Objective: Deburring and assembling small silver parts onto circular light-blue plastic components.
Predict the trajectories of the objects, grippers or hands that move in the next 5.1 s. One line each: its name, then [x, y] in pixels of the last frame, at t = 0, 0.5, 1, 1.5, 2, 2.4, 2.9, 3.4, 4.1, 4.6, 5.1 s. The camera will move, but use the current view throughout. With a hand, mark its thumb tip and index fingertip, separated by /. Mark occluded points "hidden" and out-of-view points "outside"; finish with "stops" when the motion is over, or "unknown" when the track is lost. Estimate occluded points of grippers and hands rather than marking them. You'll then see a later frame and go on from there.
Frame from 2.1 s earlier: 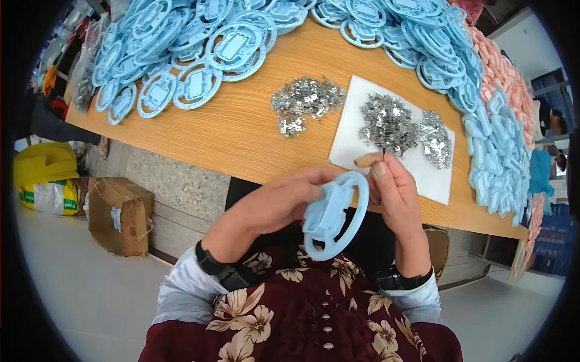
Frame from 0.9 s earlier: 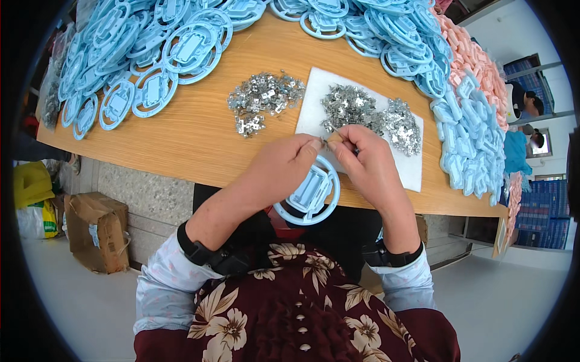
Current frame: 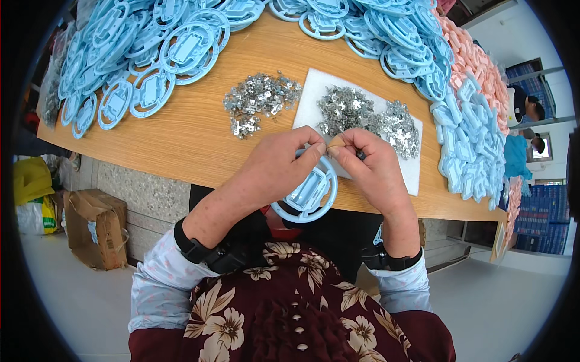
light-blue plastic wheel: [304, 186] [305, 190] [305, 189] [305, 191] [312, 191] [316, 202] [284, 184] [290, 185] [331, 190] [342, 196] [378, 247]
thin metal hand tool: [355, 151] [338, 158] [320, 166] [312, 169] [358, 165] [367, 168] [346, 170] [363, 176] [401, 201] [407, 204] hidden
left hand: [321, 149]/[316, 149] [309, 153]/[312, 157] [298, 152]/[305, 151] [301, 153]/[308, 151] [305, 168]/[318, 155] [307, 191]/[325, 160] [299, 166]/[325, 179] [301, 173]/[334, 197] [345, 197]/[353, 195] [333, 184]/[338, 170] [255, 131]/[256, 114]
right hand: [335, 153]/[338, 147] [333, 157]/[331, 159] [330, 179]/[336, 176] [321, 180]/[330, 174] [335, 172]/[325, 174] [339, 175]/[331, 181] [310, 178]/[313, 165] [335, 182]/[333, 178] [377, 203]/[369, 204] [384, 206]/[379, 207] [428, 248]/[426, 246]

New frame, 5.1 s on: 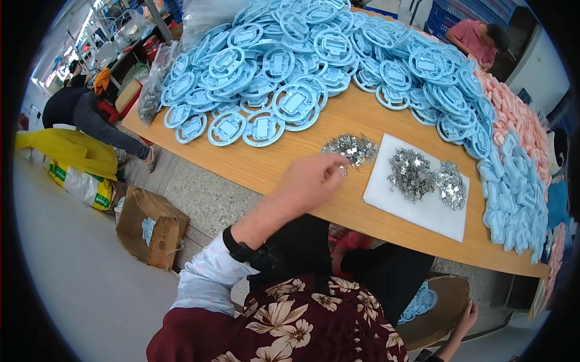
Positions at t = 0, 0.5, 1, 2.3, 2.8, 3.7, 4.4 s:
light-blue plastic wheel: [295, 101] [294, 102] [376, 169] [384, 221] [385, 221] [388, 228] [390, 232]
thin metal hand tool: hidden hidden hidden [441, 201] [443, 216] hidden [424, 200]
small silver metal clip: hidden hidden hidden hidden [433, 211] [407, 213] [407, 211]
left hand: [341, 173]/[342, 162] [288, 116]/[289, 107] [357, 156]/[352, 146] [381, 197]/[383, 207] [381, 196]/[386, 203] [401, 213]/[400, 213] [401, 210]/[398, 216]
right hand: [469, 301]/[467, 300] [454, 255]/[454, 252] [428, 234]/[433, 215] [439, 203]/[441, 196] [439, 217]/[442, 211] [422, 218]/[427, 213] [412, 209]/[413, 213]

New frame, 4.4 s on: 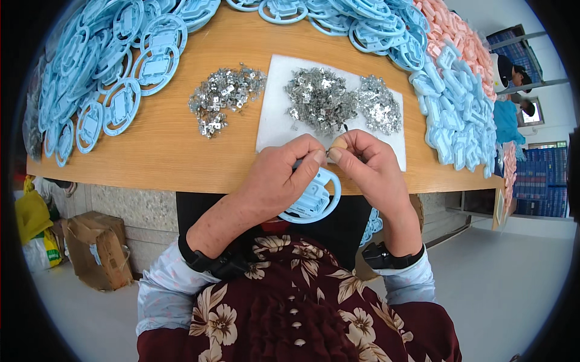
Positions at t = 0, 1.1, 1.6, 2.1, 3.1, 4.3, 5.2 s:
light-blue plastic wheel: [308, 192] [298, 171] [295, 171] [295, 170] [298, 170] [298, 168] [285, 182]
thin metal hand tool: [348, 136] [347, 141] [329, 151] [315, 173] hidden [347, 149] [325, 151]
left hand: [318, 156]/[316, 163] [294, 161]/[294, 140] [295, 157]/[294, 145] [293, 160]/[293, 142] [295, 159]/[293, 142] [293, 159]/[294, 135] [292, 171]/[315, 173]
right hand: [333, 153]/[336, 155] [326, 157]/[328, 149] [313, 155]/[318, 149] [314, 171]/[314, 149] [334, 172]/[322, 149] [344, 161]/[341, 152] [306, 171]/[303, 155]

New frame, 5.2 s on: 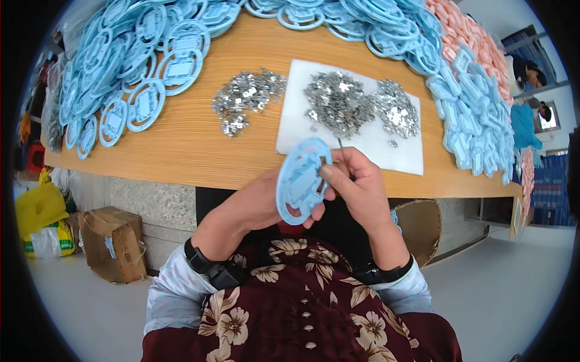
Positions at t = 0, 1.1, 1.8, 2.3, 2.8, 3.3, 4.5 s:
light-blue plastic wheel: [303, 181] [268, 184] [278, 179] [287, 177] [286, 170] [287, 169] [279, 182]
thin metal hand tool: [343, 152] [353, 121] [319, 127] [334, 140] [320, 148] [320, 160] [330, 148]
left hand: [310, 169]/[332, 173] [258, 172]/[265, 154] [273, 161]/[281, 144] [299, 152]/[299, 150] [272, 139]/[285, 132] [276, 143]/[285, 132] [282, 157]/[303, 172]
right hand: [324, 171]/[322, 156] [341, 125]/[342, 115] [322, 131]/[321, 123] [315, 146]/[319, 146] [309, 157]/[311, 148] [314, 164]/[312, 150] [296, 172]/[296, 158]

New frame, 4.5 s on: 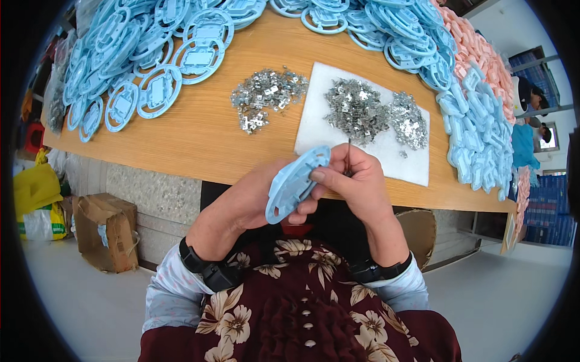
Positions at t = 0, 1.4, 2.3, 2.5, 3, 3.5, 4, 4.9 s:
light-blue plastic wheel: [297, 184] [292, 196] [308, 145] [310, 139] [316, 164] [307, 162] [312, 165] [321, 177]
thin metal hand tool: [349, 154] [296, 150] hidden hidden [375, 149] [349, 149] [330, 150] [367, 149]
small silver metal clip: hidden [284, 142] [333, 154] [328, 157] [342, 157] hidden hidden hidden
left hand: [304, 159]/[322, 175] [273, 141]/[284, 154] [268, 127]/[282, 114] [271, 125]/[282, 112] [310, 175]/[303, 147] [306, 158]/[297, 133] [306, 160]/[298, 138] [310, 166]/[311, 135]
right hand: [314, 175]/[315, 161] [295, 148]/[295, 139] [336, 161]/[331, 150] [333, 169]/[330, 162] [347, 167]/[349, 162] [330, 159]/[334, 154] [335, 160]/[335, 152] [343, 158]/[338, 161]

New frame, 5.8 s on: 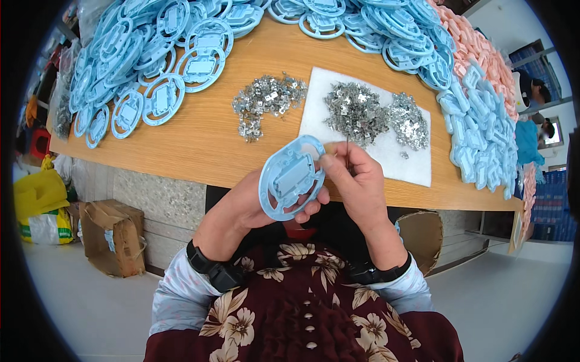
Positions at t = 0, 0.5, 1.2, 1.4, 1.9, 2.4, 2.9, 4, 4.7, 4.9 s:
light-blue plastic wheel: [293, 177] [286, 168] [288, 169] [284, 165] [282, 177] [349, 187] [405, 249] hidden hidden hidden
light-blue plastic wheel: [162, 99] [162, 99] [162, 99] [162, 99] [162, 99] [162, 99] [162, 99] [270, 205] [255, 210] [255, 209]
thin metal hand tool: [347, 152] hidden hidden hidden hidden hidden hidden [292, 132] [277, 126] [271, 127]
left hand: [297, 158]/[325, 167] [282, 149]/[312, 152] [293, 148]/[321, 146] [292, 144]/[319, 140] [282, 142]/[319, 132] [344, 179]/[361, 176] [213, 113]/[203, 88] [262, 179]/[272, 177] [261, 177]/[273, 170] [261, 175]/[273, 174]
right hand: [329, 156]/[326, 153] [324, 174]/[318, 156] [321, 181]/[315, 158] [317, 186]/[311, 161] [332, 167]/[339, 154] [381, 181]/[375, 177] [448, 244]/[443, 247] [294, 137]/[294, 127] [279, 130]/[278, 122] [277, 134]/[276, 125]

